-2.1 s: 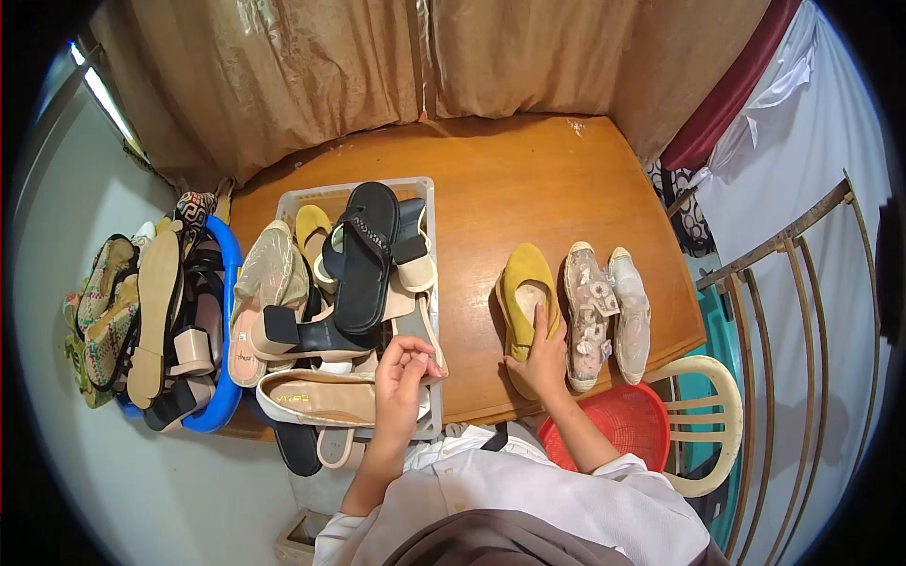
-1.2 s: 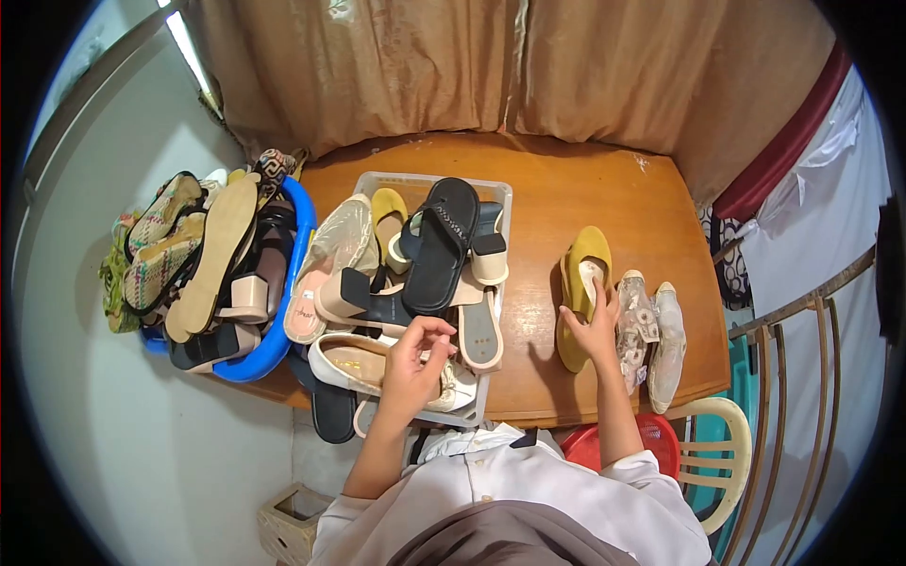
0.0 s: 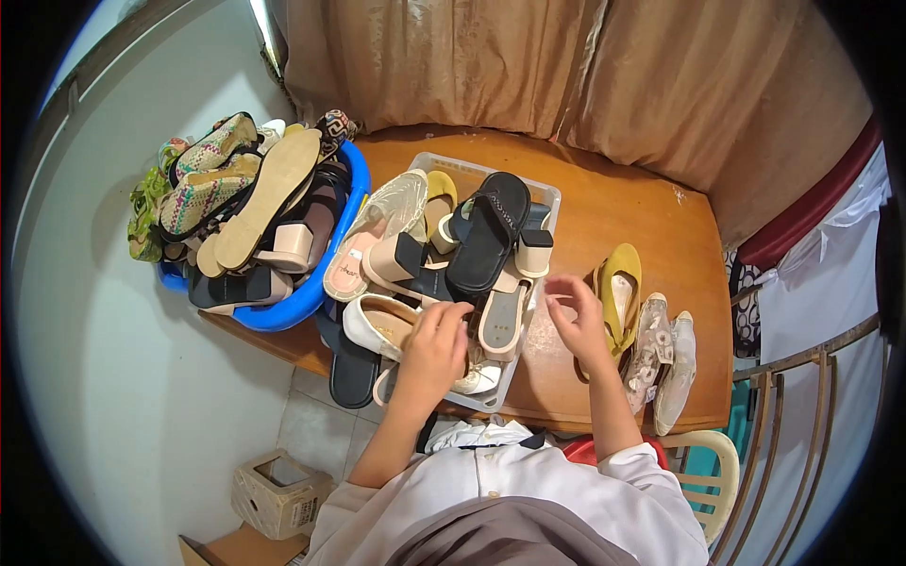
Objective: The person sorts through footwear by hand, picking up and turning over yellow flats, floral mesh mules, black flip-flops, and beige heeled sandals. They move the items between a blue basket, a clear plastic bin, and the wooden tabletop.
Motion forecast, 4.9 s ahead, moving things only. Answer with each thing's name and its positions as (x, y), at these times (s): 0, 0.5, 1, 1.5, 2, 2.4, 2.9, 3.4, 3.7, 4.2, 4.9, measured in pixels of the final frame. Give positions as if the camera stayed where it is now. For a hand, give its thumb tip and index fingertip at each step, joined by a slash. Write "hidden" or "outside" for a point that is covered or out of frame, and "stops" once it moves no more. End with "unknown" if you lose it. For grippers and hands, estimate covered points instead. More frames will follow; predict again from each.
beige block-heel sandal: (412, 272) (417, 278) (405, 237) (533, 265) (537, 291) (533, 287) (526, 287) (536, 276) (530, 274) (529, 279) (522, 281)
left hand: (462, 328)/(464, 307) (415, 283)/(381, 230) (424, 259)/(393, 189) (549, 349)/(577, 351) (534, 315)/(499, 259) (522, 309)/(488, 247) (504, 309)/(489, 255) (509, 292)/(506, 242) (500, 280)/(489, 228) (506, 274)/(480, 230) (495, 273)/(487, 239)
right hand: (549, 300)/(551, 283) (518, 321)/(519, 295) (549, 323)/(551, 304) (563, 283)/(531, 274) (531, 306)/(541, 272) (539, 299)/(564, 251) (556, 310)/(548, 248) (548, 284)/(568, 236) (548, 269)/(549, 228) (549, 266)/(554, 225) (553, 273)/(547, 233)

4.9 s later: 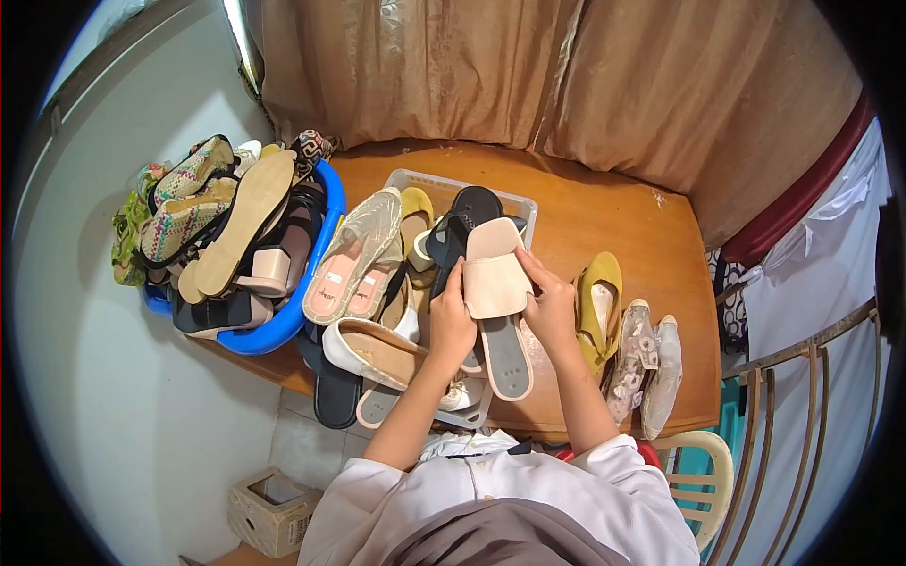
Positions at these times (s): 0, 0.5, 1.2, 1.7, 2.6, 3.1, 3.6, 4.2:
beige block-heel sandal: (498, 297) (518, 288) (364, 280) (371, 287) (447, 287) (444, 281) (438, 272) (438, 272)
beige block-heel sandal: (476, 326) (476, 326) (476, 326) (480, 322) (558, 290) (482, 272) (503, 302) (500, 311)
left hand: (470, 291)/(461, 257) (515, 325)/(502, 302) (358, 299)/(382, 292) (374, 316)/(367, 299) (445, 301)/(411, 275) (493, 329)/(435, 265) (499, 315)/(441, 274) (484, 299)/(450, 254)
right hand: (528, 289)/(520, 250) (522, 276)/(536, 232) (483, 383)/(465, 339) (474, 374)/(480, 329) (581, 392)/(623, 351) (533, 389)/(522, 376) (516, 317)/(558, 276) (525, 301)/(532, 257)

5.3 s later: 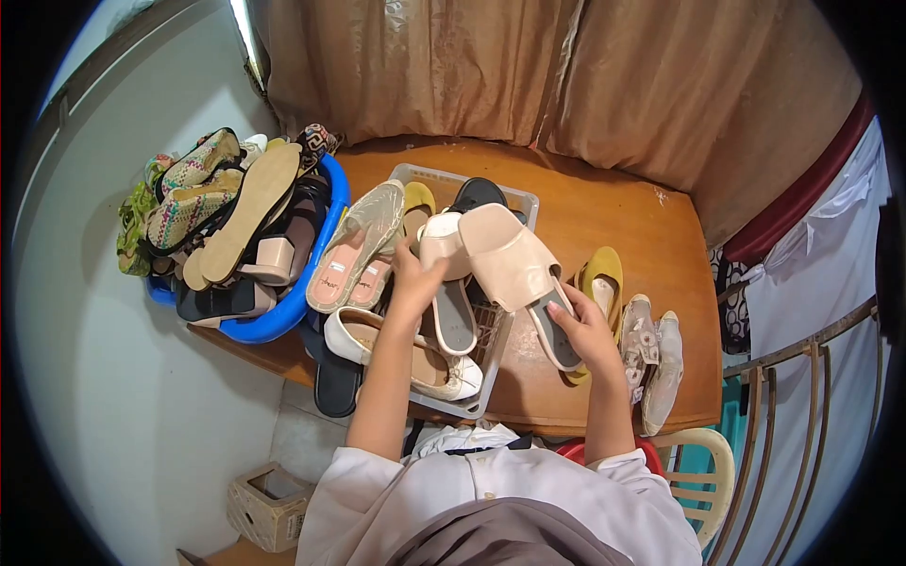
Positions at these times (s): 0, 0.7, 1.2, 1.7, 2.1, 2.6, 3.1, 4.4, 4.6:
beige block-heel sandal: (449, 277) (439, 283) (432, 254) (436, 254) (429, 252) (427, 246) (433, 249) (451, 268) (462, 280)
beige block-heel sandal: (520, 279) (558, 269) (606, 256) (569, 281) (529, 325) (514, 335) (511, 334) (569, 282) (595, 259)
left hand: (444, 264)/(410, 237) (453, 305)/(407, 276) (435, 287)/(436, 265) (437, 278)/(431, 260) (412, 268)/(406, 258) (419, 272)/(406, 256) (414, 272)/(406, 258) (442, 268)/(458, 274) (445, 276)/(476, 289)
right hand: (548, 304)/(546, 287) (574, 319)/(578, 286) (614, 302)/(597, 274) (572, 343)/(565, 290) (563, 371)/(570, 315) (551, 379)/(554, 324) (548, 377)/(552, 323) (593, 332)/(608, 285) (592, 307)/(601, 273)

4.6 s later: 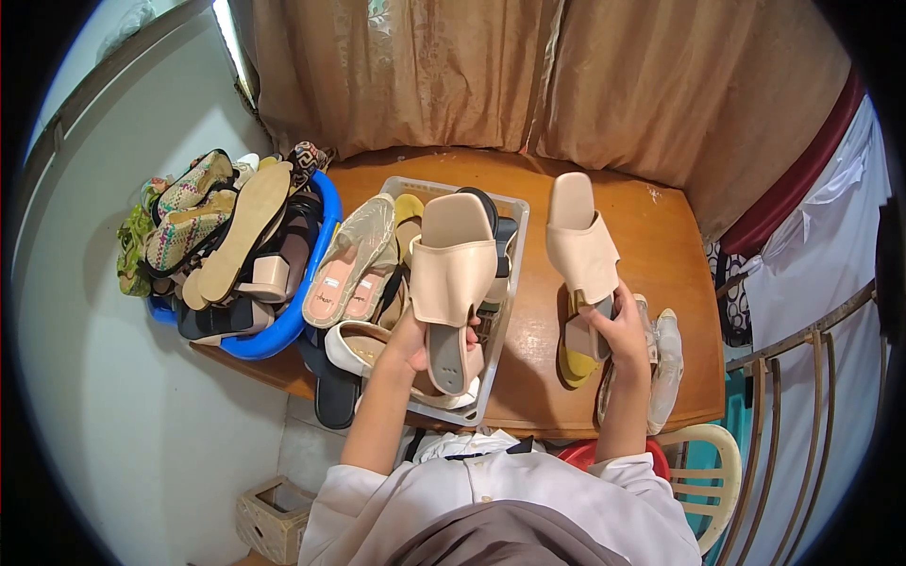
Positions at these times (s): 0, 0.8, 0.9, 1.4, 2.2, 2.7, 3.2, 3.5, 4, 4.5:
beige block-heel sandal: (452, 290) (427, 288) (438, 294) (453, 299) (464, 310) (476, 298) (494, 292) (498, 300) (520, 299) (523, 300)
beige block-heel sandal: (583, 263) (509, 313) (513, 313) (560, 308) (520, 324) (526, 302) (542, 301) (544, 305) (553, 314) (554, 316)
left hand: (434, 287)/(467, 299) (429, 281)/(462, 296) (464, 295)/(481, 304) (473, 302)/(504, 317) (486, 296)/(508, 310) (476, 298)/(490, 310) (481, 290)/(495, 295) (489, 301)/(497, 292) (506, 298)/(507, 282) (509, 302)/(506, 286)
right hand: (582, 311)/(591, 276) (544, 321)/(543, 273) (546, 315)/(538, 273) (560, 279)/(565, 261) (538, 284)/(547, 230) (505, 337)/(510, 286) (521, 333)/(511, 311) (531, 322)/(517, 313) (546, 325)/(531, 324) (547, 330)/(534, 328)

